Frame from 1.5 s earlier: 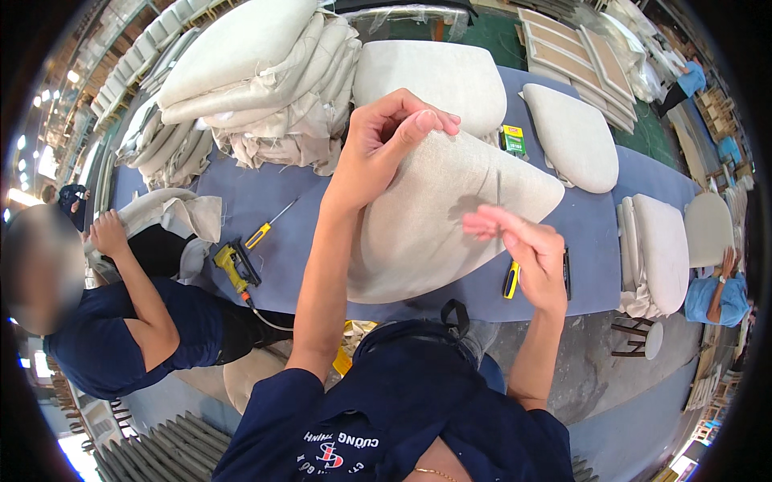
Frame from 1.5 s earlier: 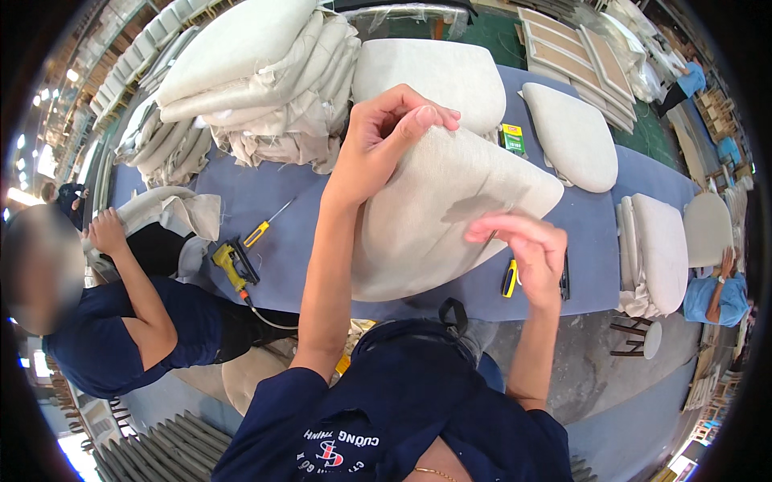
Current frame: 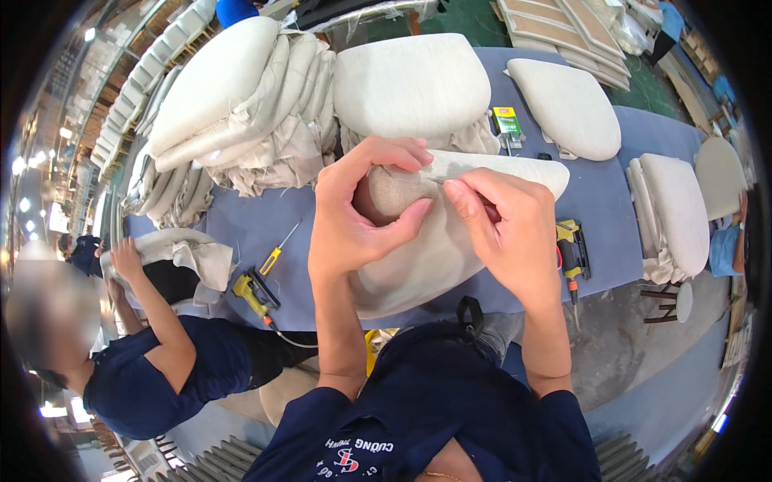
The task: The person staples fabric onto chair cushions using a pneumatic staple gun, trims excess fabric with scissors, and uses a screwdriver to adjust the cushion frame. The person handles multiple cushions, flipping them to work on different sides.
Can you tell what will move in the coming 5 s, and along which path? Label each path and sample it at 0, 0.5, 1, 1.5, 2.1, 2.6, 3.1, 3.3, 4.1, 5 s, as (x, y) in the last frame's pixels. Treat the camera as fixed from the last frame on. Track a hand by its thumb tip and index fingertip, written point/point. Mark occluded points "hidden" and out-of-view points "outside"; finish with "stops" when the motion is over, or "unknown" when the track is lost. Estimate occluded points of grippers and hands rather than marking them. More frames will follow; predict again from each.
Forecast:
beige fabric chair cushion with black underside: (434, 235) (423, 254) (424, 252) (426, 248) (382, 242) (317, 280) (393, 234) (425, 225) (408, 235) (377, 251)
small thin metal pick tool: (434, 181) (434, 200) (433, 220) (435, 226) hidden hidden hidden hidden hidden hidden
left hand: (421, 205)/(418, 168) (437, 224)/(431, 192) (398, 209)/(406, 205) (408, 227)/(412, 207) (340, 191)/(326, 179) (273, 275)/(245, 270) (367, 218)/(411, 193) (381, 162)/(404, 164) (363, 285)/(329, 243) (443, 102)/(459, 117)
right hand: (446, 189)/(464, 199) (441, 207)/(459, 212) (439, 230)/(467, 233) (436, 226)/(450, 230) (558, 210)/(555, 215) (462, 211)/(473, 176) (406, 306)/(435, 219) (466, 291)/(479, 202) (543, 135)/(526, 122) (524, 180)/(519, 169)

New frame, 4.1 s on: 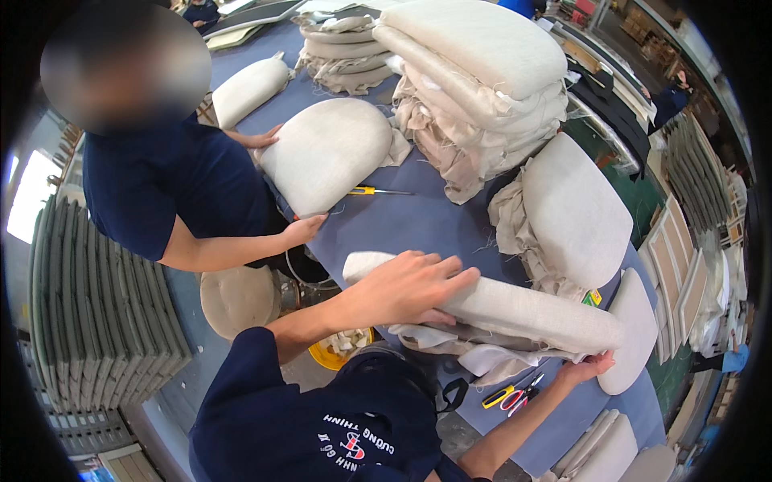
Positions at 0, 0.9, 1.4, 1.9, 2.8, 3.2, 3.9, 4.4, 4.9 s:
beige fabric chair cushion with black underside: (495, 316) (469, 302) (480, 282) (495, 288) (512, 303) (516, 308) (502, 306) (496, 295) (503, 313)
yellow pneumatic staple gun: (531, 398) (531, 409) (532, 413) (545, 419) (586, 343) (604, 354) (578, 346) (585, 347) (589, 353)
left hand: (452, 321)/(470, 275) (617, 295)/(601, 299) (598, 255)/(592, 268) (602, 256)/(590, 264) (602, 287)/(612, 271) (598, 293)/(617, 280) (575, 298)/(625, 284) (606, 270)/(585, 265) (586, 301)/(620, 288)
right hand: (610, 351)/(609, 330) (569, 356)/(571, 344) (511, 419)/(533, 422) (540, 414)/(544, 414) (572, 333)/(578, 332) (591, 339)/(593, 339) (561, 338)/(571, 334) (569, 334)/(574, 332) (574, 339)/(581, 334)

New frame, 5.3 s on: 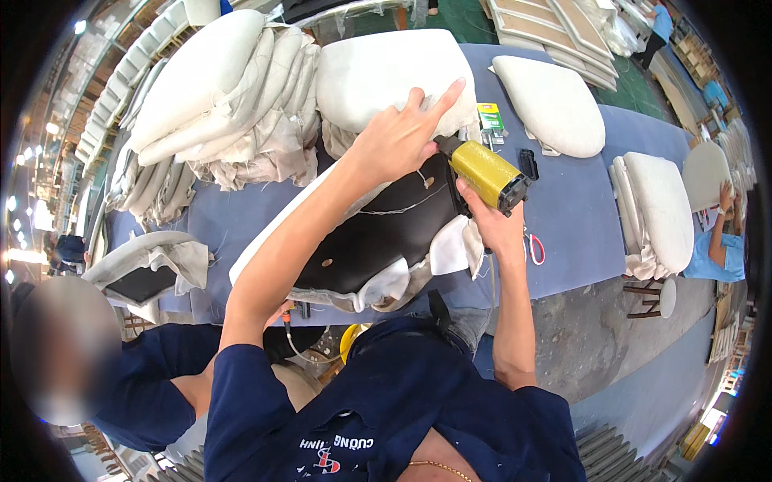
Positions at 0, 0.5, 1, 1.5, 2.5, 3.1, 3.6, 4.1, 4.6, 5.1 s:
beige fabric chair cushion with black underside: (376, 229) (367, 217) (350, 230) (356, 243) (367, 255) (349, 246) (362, 266) (392, 252) (349, 265) (343, 249)
yellow pneumatic staple gun: (485, 176) (489, 186) (472, 174) (453, 204) (472, 270) (430, 192) (457, 221) (489, 260) (412, 265) (397, 255)
left hand: (426, 144)/(460, 81) (408, 114)/(414, 101) (407, 142)/(399, 100) (392, 173)/(422, 108) (406, 188)/(407, 170) (366, 180)/(374, 126) (388, 208)/(407, 138) (388, 183)/(420, 175) (321, 216)/(329, 202) (331, 247)/(314, 196)
right hand: (457, 185)/(465, 171) (457, 192)/(464, 185) (444, 182)/(450, 174) (427, 215)/(435, 202) (441, 281)/(452, 272) (408, 215)/(418, 199) (434, 235)/(441, 239) (458, 276)/(464, 262) (392, 280)/(399, 267) (375, 281)/(381, 261)

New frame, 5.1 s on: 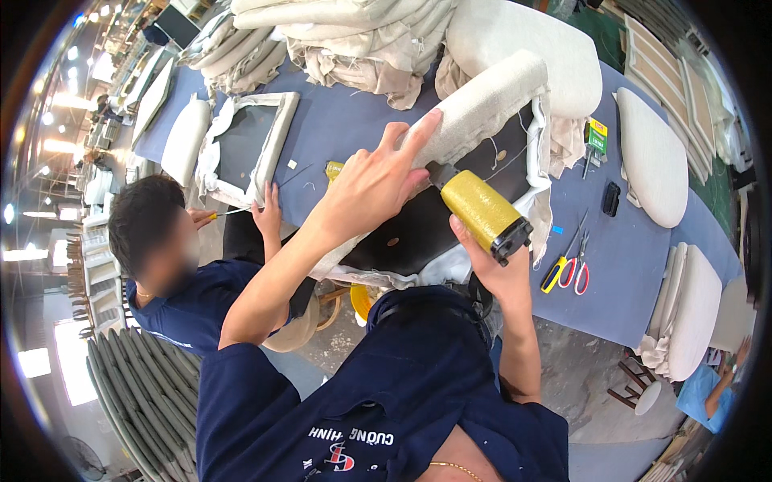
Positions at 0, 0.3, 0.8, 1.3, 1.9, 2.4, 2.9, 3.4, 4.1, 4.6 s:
beige fabric chair cushion with black underside: (434, 181) (437, 179) (431, 193) (425, 192) (432, 177) (434, 179) (400, 186) (414, 181) (389, 185) (398, 192)
yellow pneumatic staple gun: (482, 213) (475, 229) (492, 234) (465, 228) (465, 224) (451, 250) (441, 239) (432, 255) (422, 254) (408, 280)
left hand: (421, 173)/(431, 113) (412, 188)/(441, 119) (405, 144)/(421, 150) (396, 189)/(387, 143) (396, 191)/(403, 133) (388, 211)/(412, 140) (349, 173)/(365, 175) (366, 224)/(361, 163) (327, 222)/(315, 186) (346, 261)/(335, 198)
right hand: (449, 228)/(463, 211) (452, 247)/(467, 222) (460, 245)/(473, 236) (435, 240)/(447, 230) (433, 241)/(445, 226) (432, 257)/(444, 244) (417, 251)/(426, 234) (414, 274)/(421, 251) (396, 270)/(406, 253) (389, 296)/(391, 282)

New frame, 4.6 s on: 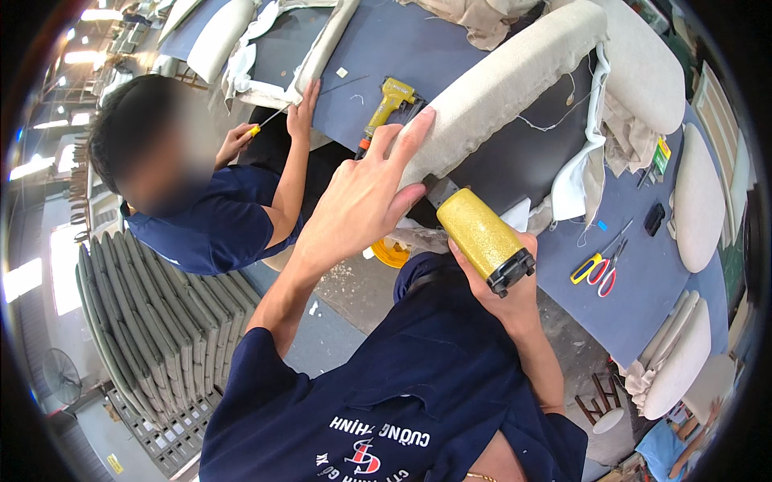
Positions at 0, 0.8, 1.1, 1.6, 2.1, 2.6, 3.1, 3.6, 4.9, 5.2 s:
beige fabric chair cushion with black underside: (501, 133) (601, 128) (621, 110) (625, 115) (621, 120) (628, 113) (641, 115) (622, 125) (668, 147) (672, 160)
yellow pneumatic staple gun: (480, 236) (608, 234) (596, 209) (584, 225) (584, 233) (594, 232) (614, 244) (628, 265) (627, 294) (627, 294)
left hand: (410, 193)/(423, 114) (523, 142)/(534, 119) (527, 129)/(526, 125) (512, 130)/(503, 123) (518, 138)/(505, 132) (531, 144)/(519, 127) (557, 154)/(539, 123) (558, 153)/(556, 131) (605, 286)/(609, 231) (632, 293)/(662, 244)
right hand: (452, 248)/(459, 233) (561, 231)/(570, 205) (554, 227)/(561, 193) (545, 239)/(549, 207) (545, 251)/(554, 219) (556, 254)/(568, 215) (574, 260)/(582, 221) (583, 278)/(599, 239) (578, 249)/(591, 243) (588, 260)/(596, 263)

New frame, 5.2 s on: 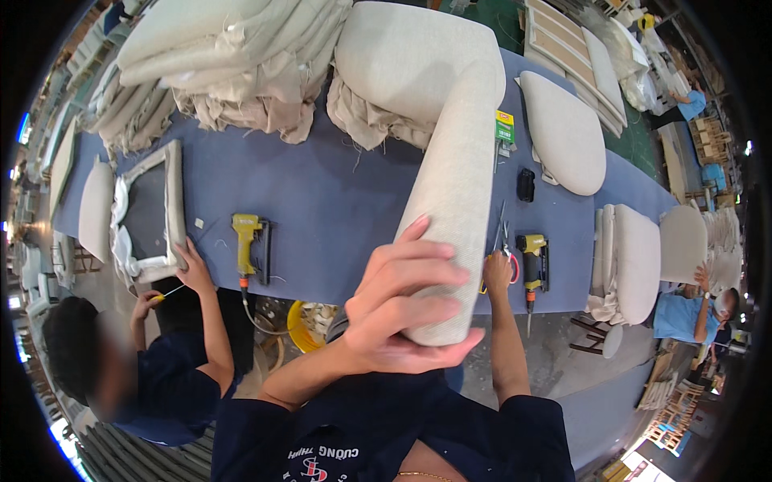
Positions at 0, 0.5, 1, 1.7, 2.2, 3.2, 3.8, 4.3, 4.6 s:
beige fabric chair cushion with black underside: (449, 199) (475, 214) (504, 211) (488, 226) (426, 189) (520, 257) (509, 238) (410, 226) (382, 225)
yellow and blue handled screwdriver: (492, 265) (636, 279) (655, 327) (659, 340) (486, 267) (467, 256) stops
left hand: (469, 332)/(450, 305) (516, 320)/(510, 289) (518, 316)/(525, 283) (517, 325)/(523, 288) (382, 294)/(343, 242) (575, 179)/(576, 183) (555, 208)/(576, 196) (499, 181)/(533, 157) (457, 186)/(507, 147)
right hand: (486, 259)/(495, 256) (678, 278)/(665, 256) (714, 335)/(696, 301) (690, 348)/(676, 298) (482, 255)/(486, 256) (552, 186)/(546, 164) (531, 201)/(550, 157) (540, 223)/(562, 214) (518, 264)/(541, 250)

